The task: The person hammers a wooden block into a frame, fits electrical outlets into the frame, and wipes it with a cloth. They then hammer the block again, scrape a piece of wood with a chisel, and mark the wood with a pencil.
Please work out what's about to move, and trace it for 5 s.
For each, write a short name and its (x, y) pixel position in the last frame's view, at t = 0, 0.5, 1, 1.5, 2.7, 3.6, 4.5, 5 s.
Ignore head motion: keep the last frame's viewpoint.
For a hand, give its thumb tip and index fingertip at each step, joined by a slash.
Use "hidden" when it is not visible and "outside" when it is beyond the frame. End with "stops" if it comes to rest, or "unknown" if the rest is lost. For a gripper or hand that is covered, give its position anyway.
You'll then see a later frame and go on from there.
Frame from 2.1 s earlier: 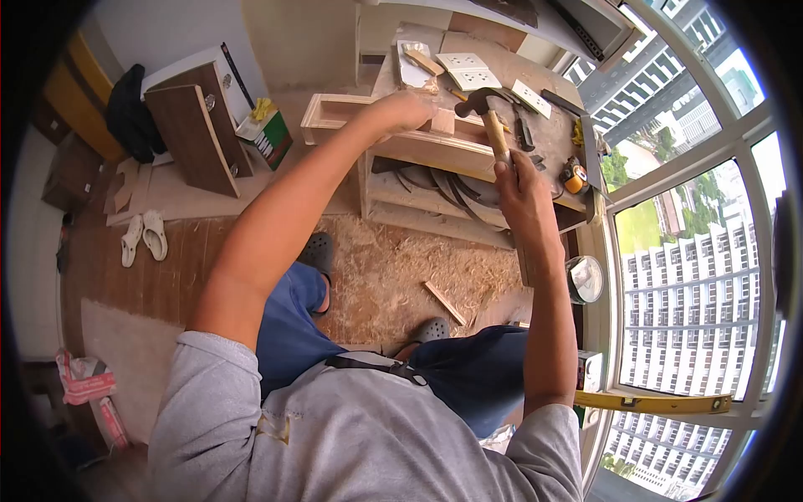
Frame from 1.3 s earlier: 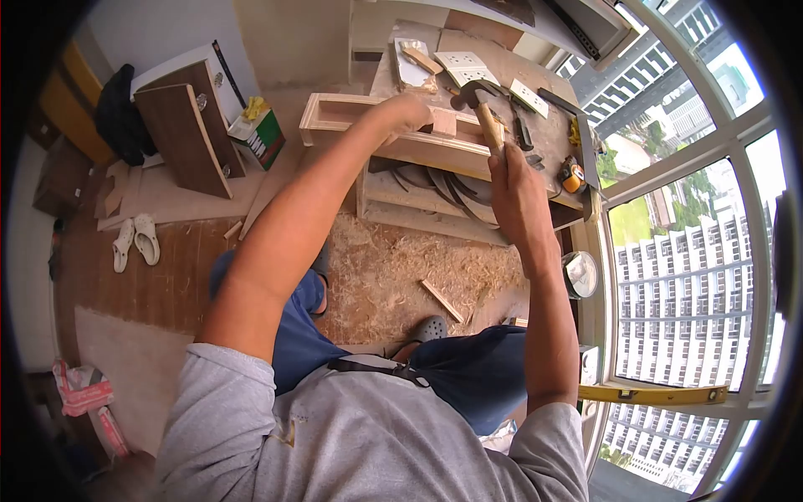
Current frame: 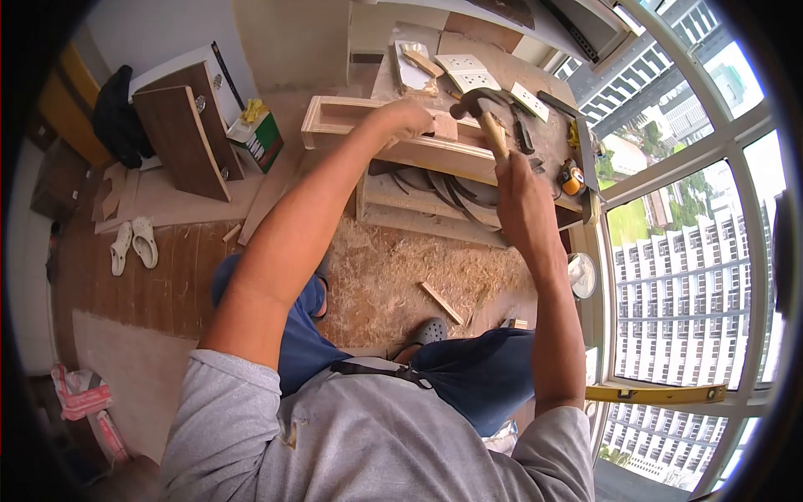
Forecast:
claw hammer with wooden handle: (492, 131) (473, 144) (492, 137) (488, 119) (493, 135) (479, 148) (469, 131) (476, 122)
right hand: (501, 165)/(509, 168) (492, 176)/(498, 176) (500, 169)/(505, 172) (498, 149)/(504, 153) (499, 168)/(505, 170) (493, 178)/(499, 177) (478, 161)/(486, 161) (480, 154)/(487, 153)

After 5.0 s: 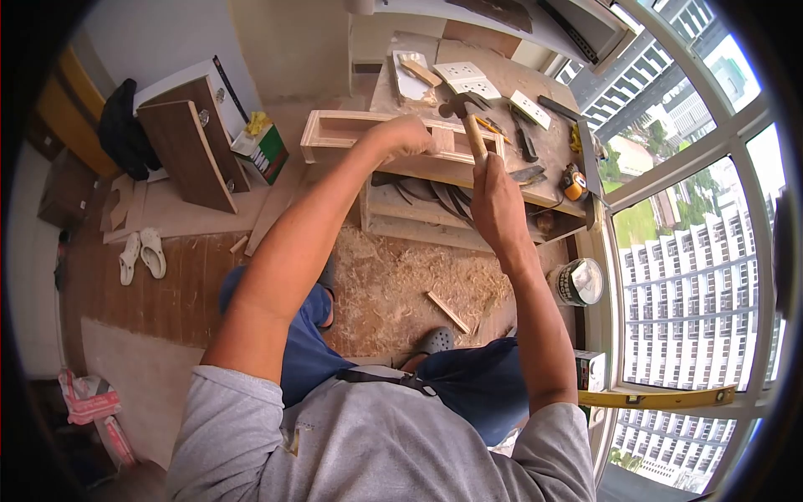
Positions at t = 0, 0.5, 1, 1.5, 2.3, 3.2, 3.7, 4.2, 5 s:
claw hammer with wooden handle: (473, 132) (479, 130) (554, 175) (634, 194) (639, 194) (592, 296) (585, 308) hidden hidden
long wooden box frame: (409, 159) (409, 159) (409, 153) (429, 145) (427, 130) (431, 142) (431, 142) (417, 136) (411, 142)
white double outlet plate: (529, 109) (529, 109) (529, 109) (529, 109) (529, 109) (529, 109) (529, 109) (529, 107) (482, 134)
left hand: (435, 150)/(423, 151) (435, 151)/(420, 152) (427, 146)/(419, 147) (424, 144)/(421, 82) (411, 149)/(425, 94) (379, 174)/(375, 169) (416, 168)/(438, 127) (412, 117)/(420, 102) (418, 154)/(426, 95)
right hand: (478, 164)/(485, 163) (487, 159)/(493, 160) (556, 203)/(555, 197) (637, 223)/(644, 214) (633, 209)/(640, 209) (587, 300)/(592, 305) (598, 291)/(601, 295) (542, 113)/(546, 97) (487, 152)/(487, 122)

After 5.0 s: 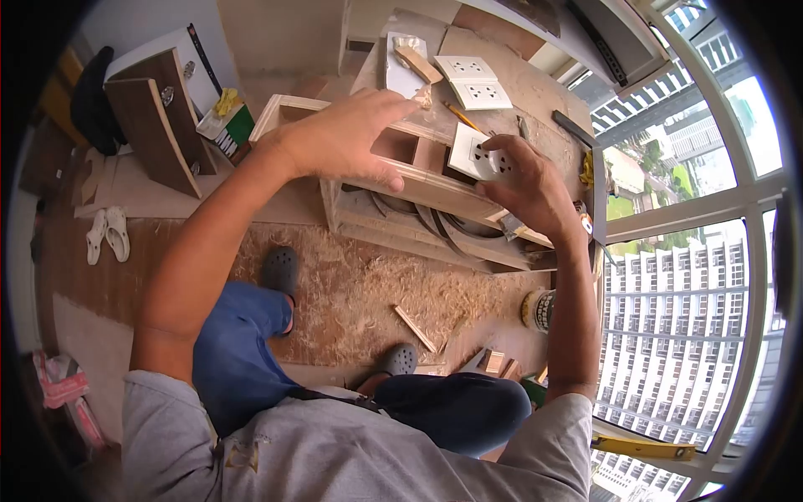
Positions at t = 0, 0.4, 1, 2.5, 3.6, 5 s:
long wooden box frame: (389, 159) (386, 160) (408, 165) (398, 164) (348, 145) (385, 175)
white double outlet plate: (482, 154) (471, 167) (467, 166) (478, 172) (453, 164) (473, 170)
white double outlet plate: (465, 68) (465, 68) (465, 68) (465, 68) (491, 46) (386, 138)
left hand: (393, 181)/(417, 99) (391, 187)/(415, 105) (431, 191)/(447, 140) (457, 179)/(463, 117) (316, 90)/(310, 41) (364, 167)/(385, 109)
right hand: (486, 188)/(493, 147) (475, 197)/(479, 159) (513, 201)/(506, 190) (527, 198)/(521, 191) (515, 39)/(519, 46) (513, 165)/(509, 160)

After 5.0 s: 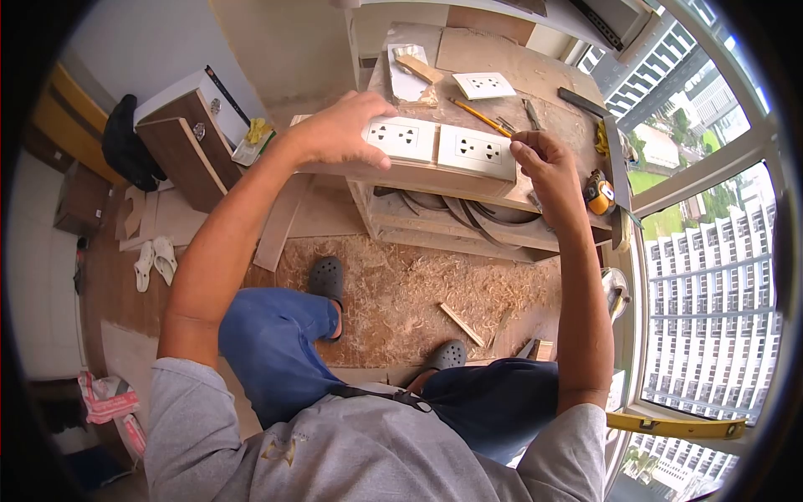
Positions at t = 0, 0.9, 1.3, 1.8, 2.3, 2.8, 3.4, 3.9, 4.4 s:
long wooden box frame: (399, 168) (398, 171) (410, 170) (405, 166) (383, 164) (398, 169) (405, 176) (402, 176) (391, 169)
white double outlet plate: (397, 137) (402, 138) (413, 136) (407, 135) (399, 139) (406, 138) (411, 139) (413, 139) (400, 140)
left hand: (380, 164)/(392, 112) (391, 159)/(386, 110) (435, 167)/(441, 110) (435, 166)/(435, 107) (325, 153)/(321, 127) (362, 149)/(361, 129) (404, 164)/(411, 114) (405, 166)/(411, 117) (351, 124)/(352, 72)
right hand: (514, 140)/(512, 138) (499, 148)/(509, 134) (537, 150)/(536, 129) (522, 168)/(523, 139) (512, 103)/(512, 92) (450, 158)/(446, 115) (461, 165)/(463, 122) (459, 166)/(458, 122) (505, 93)/(486, 57)

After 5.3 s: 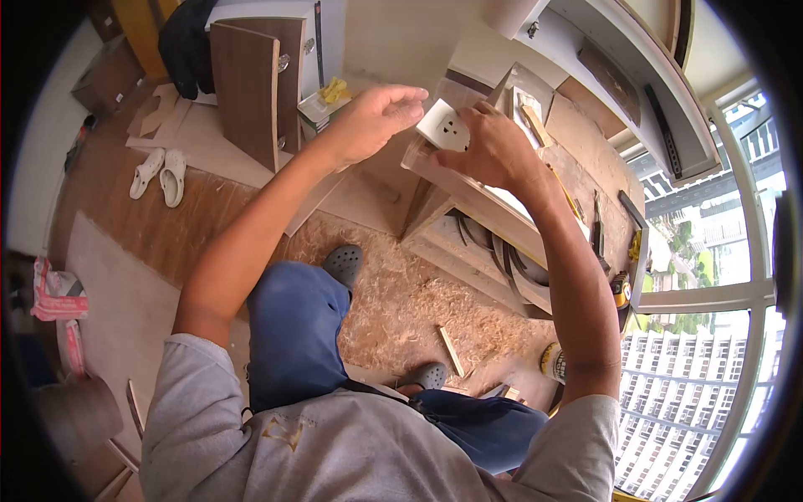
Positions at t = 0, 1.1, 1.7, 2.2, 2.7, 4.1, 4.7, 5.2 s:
long wooden box frame: (474, 198) (474, 198) (490, 209) (481, 210) (483, 211) (486, 213) (482, 203) (496, 213)
white double outlet plate: (567, 230) (567, 230) (568, 230) (566, 225) (566, 225) (559, 217) (542, 206) (563, 227)
white double outlet plate: (448, 128) (454, 151) (452, 150) (465, 158) (467, 158) (459, 149) stops
left hand: (421, 105)/(424, 94) (438, 143)/(438, 101) (445, 165)/(435, 109) (466, 185)/(493, 144) (474, 183)/(495, 150) (409, 125)/(415, 87) (421, 149)/(429, 125) (357, 119)/(363, 88)
right hand: (441, 154)/(466, 115) (582, 245)/(601, 217) (582, 240)/(594, 221) (544, 237)/(568, 198) (547, 234)/(564, 199) (536, 221)/(550, 177) (527, 224)/(541, 182) (572, 223)/(589, 193)

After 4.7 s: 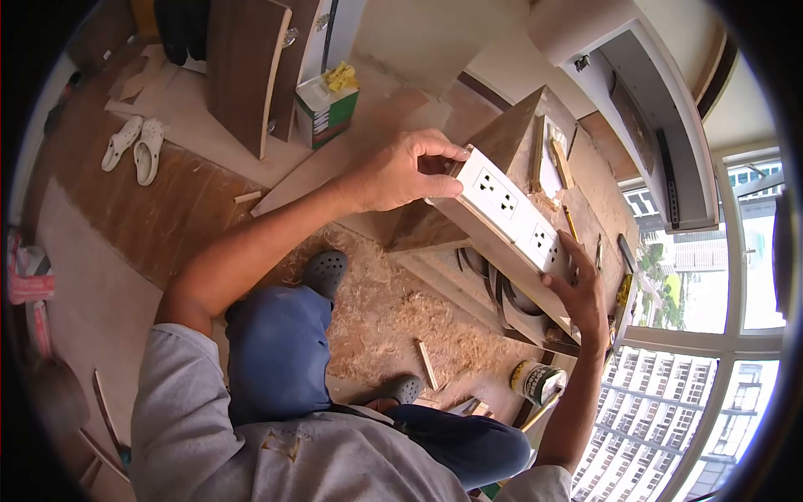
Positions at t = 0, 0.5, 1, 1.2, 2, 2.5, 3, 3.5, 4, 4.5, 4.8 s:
long wooden box frame: (498, 243) (511, 257) (510, 258) (509, 259) (522, 262) (521, 270) (520, 263) stops
white double outlet plate: (561, 260) (576, 283) stops
left hand: (458, 188)/(467, 157) (389, 138)/(397, 94) (467, 203)/(485, 150) (470, 204)/(485, 154) (558, 291)/(571, 240) (568, 276)/(591, 212) (231, 301)/(232, 300) (221, 366)/(216, 361) (261, 362)/(255, 360) (257, 244)/(258, 236) (499, 238)/(540, 173)
right hand: (543, 278)/(563, 233) (586, 282)/(606, 253) (582, 298)/(588, 291) (585, 299)/(592, 292) (584, 317)/(582, 309) (586, 316)/(581, 309) (608, 367)/(600, 360) (412, 395)/(404, 393) (400, 362)/(393, 362) (488, 426)/(489, 422) (592, 326)/(612, 303)

